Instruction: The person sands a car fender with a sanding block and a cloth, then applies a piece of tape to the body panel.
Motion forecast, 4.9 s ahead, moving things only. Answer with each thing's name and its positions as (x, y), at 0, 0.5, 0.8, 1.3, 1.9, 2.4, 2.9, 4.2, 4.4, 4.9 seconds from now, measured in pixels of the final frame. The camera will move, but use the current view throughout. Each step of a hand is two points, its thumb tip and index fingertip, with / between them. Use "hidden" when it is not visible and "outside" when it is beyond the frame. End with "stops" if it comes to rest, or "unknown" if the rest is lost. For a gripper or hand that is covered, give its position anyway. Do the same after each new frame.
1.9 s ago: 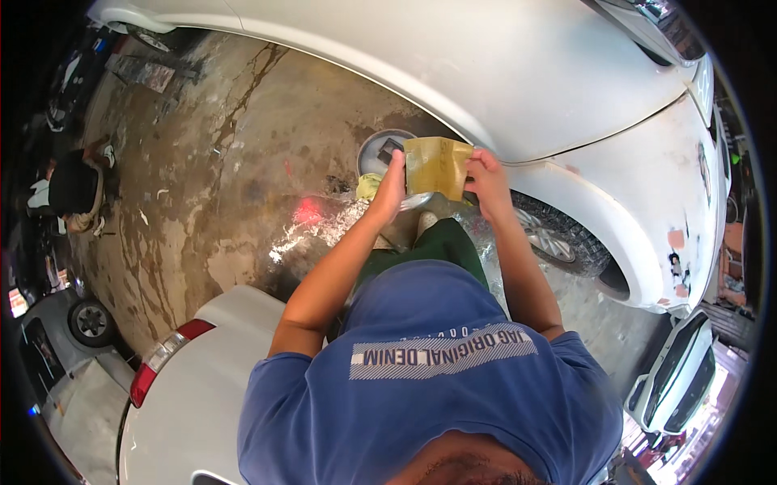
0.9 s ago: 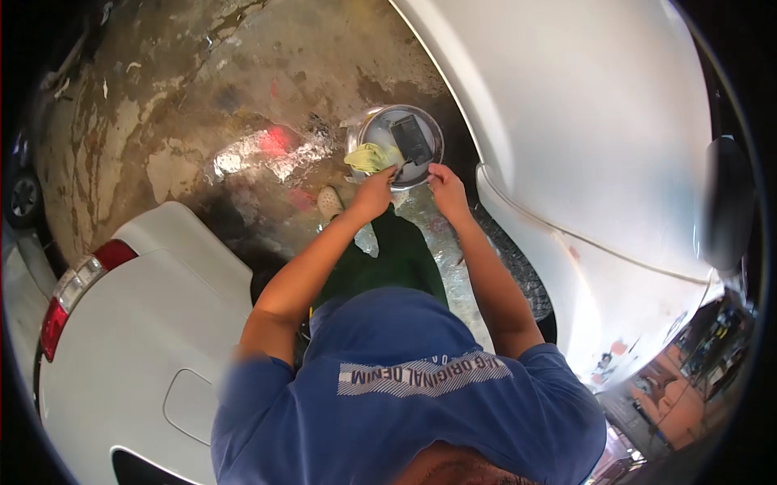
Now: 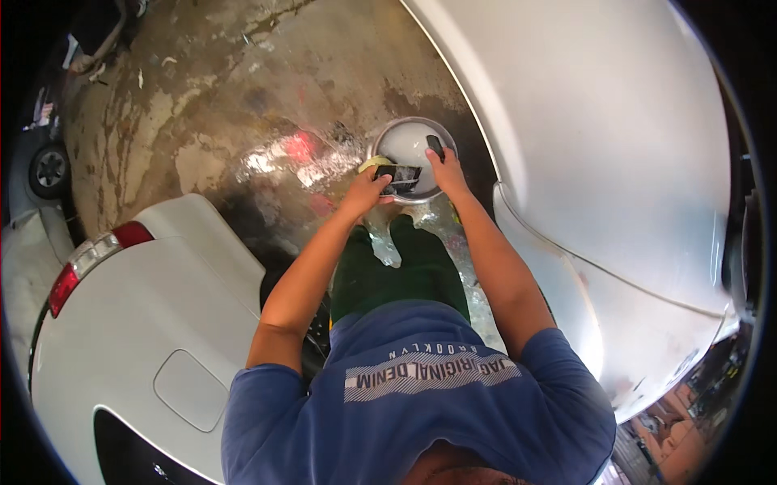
black sandpaper sheet with yellow backing: (401, 177) (391, 145) (422, 175) (441, 185) (426, 190) (429, 216) (458, 206) (443, 211) (451, 213) (440, 228)
dark rectangular sanding block: (436, 148) (455, 193) (448, 208) (470, 215) (473, 257) (469, 229) (474, 256) (458, 253) (440, 275) (477, 250)
left hand: (391, 179)/(391, 172) (376, 141)/(376, 127) (418, 157)/(424, 142) (439, 217)/(434, 173) (388, 174)/(400, 166) (423, 198)/(447, 184) (447, 193)/(451, 188) (433, 188)/(432, 185) (440, 179)/(444, 172) (424, 221)/(415, 222)
right hand: (425, 154)/(442, 148) (468, 171)/(465, 153) (438, 189)/(433, 178) (443, 207)/(449, 210) (463, 212)/(463, 220) (436, 232)/(439, 217) (456, 222)/(460, 230) (433, 232)/(439, 230) (438, 230)/(438, 219) (463, 218)/(461, 203)

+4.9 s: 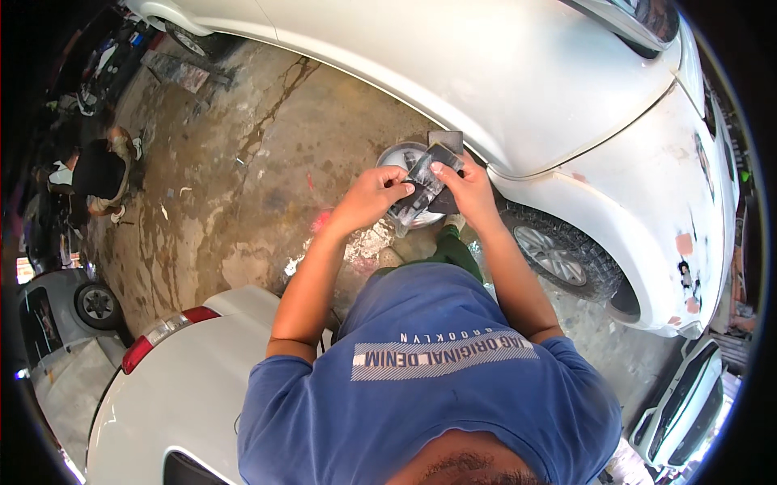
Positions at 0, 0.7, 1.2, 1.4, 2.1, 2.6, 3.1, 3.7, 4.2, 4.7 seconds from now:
black sandpaper sheet with yellow backing: (424, 184) (427, 175) (459, 178) (499, 202) (574, 245) (568, 279) (565, 256) (561, 254) (595, 241) (596, 263)
dark rectangular sanding block: (446, 173) (459, 196) (516, 220) (542, 236) (575, 293) (607, 278) (592, 238) (581, 225) (604, 229) (592, 251)
left hand: (409, 185)/(404, 189) (393, 168)/(403, 171) (430, 174)/(440, 173) (472, 190)/(479, 190) (568, 240)/(573, 235) (573, 266)/(579, 249) (562, 240)/(569, 220) (554, 245)/(563, 212) (585, 242)/(576, 213) (587, 267)/(574, 233)
right hand: (433, 167)/(428, 161) (459, 176)/(454, 175) (520, 214)/(517, 187) (547, 230)/(543, 211) (571, 308)/(581, 281) (596, 293)/(614, 263) (581, 255)/(600, 222) (574, 242)/(582, 206) (617, 247)/(601, 224) (632, 260)/(598, 247)

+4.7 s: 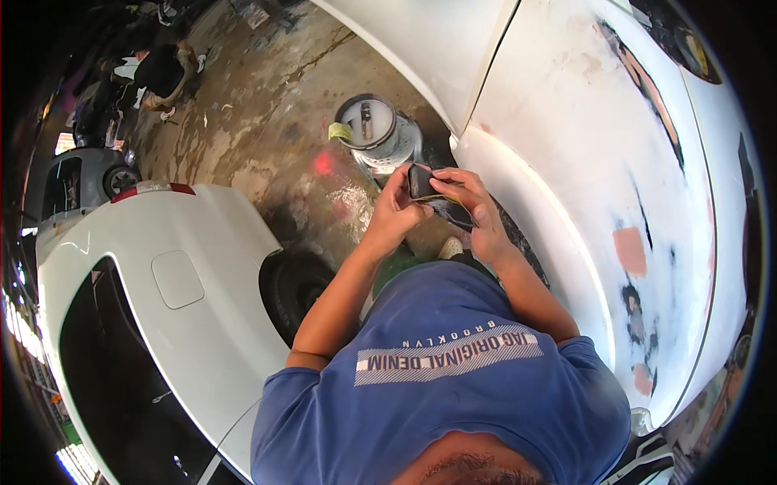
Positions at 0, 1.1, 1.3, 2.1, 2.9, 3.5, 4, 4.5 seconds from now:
black sandpaper sheet with yellow backing: (435, 201) (360, 244) (409, 196) (498, 118) (496, 118) (494, 118) (503, 117) (489, 114)
dark rectangular sanding block: (427, 183) (366, 239) (413, 190) (493, 89) (490, 91) (486, 89) (496, 87) (486, 87)
left hand: (427, 206)/(424, 166) (361, 268)/(365, 227) (359, 265)/(356, 227) (420, 343)/(427, 342) (414, 335)/(422, 333) (415, 332)/(423, 331) stops
right hand: (478, 206)/(439, 181) (371, 275)/(361, 252) (428, 211)/(409, 196) (515, 117)/(502, 121) (512, 116)/(500, 120) (509, 116)/(499, 119) (511, 114)/(503, 118) (503, 114)/(495, 116)

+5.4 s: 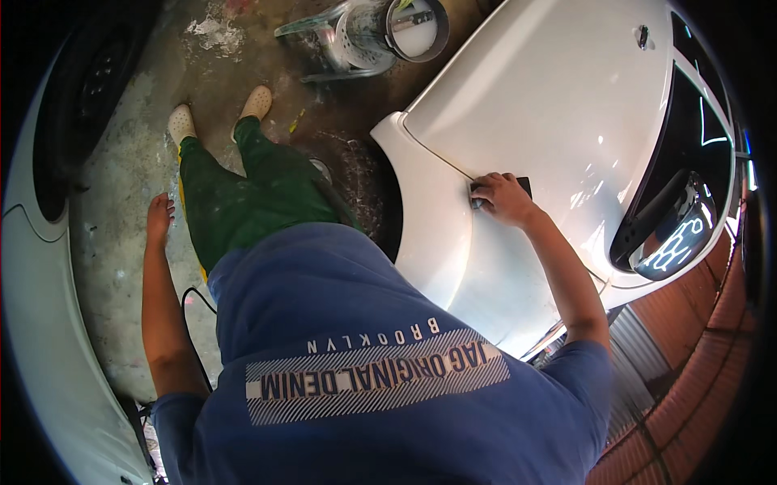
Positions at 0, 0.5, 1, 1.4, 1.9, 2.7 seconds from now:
black sandpaper sheet with yellow backing: (476, 195) (475, 209) (475, 198) (480, 213) (475, 194) (478, 197)
dark rectangular sanding block: (503, 192) (503, 204) (503, 195) (507, 209) (502, 192) (506, 200)

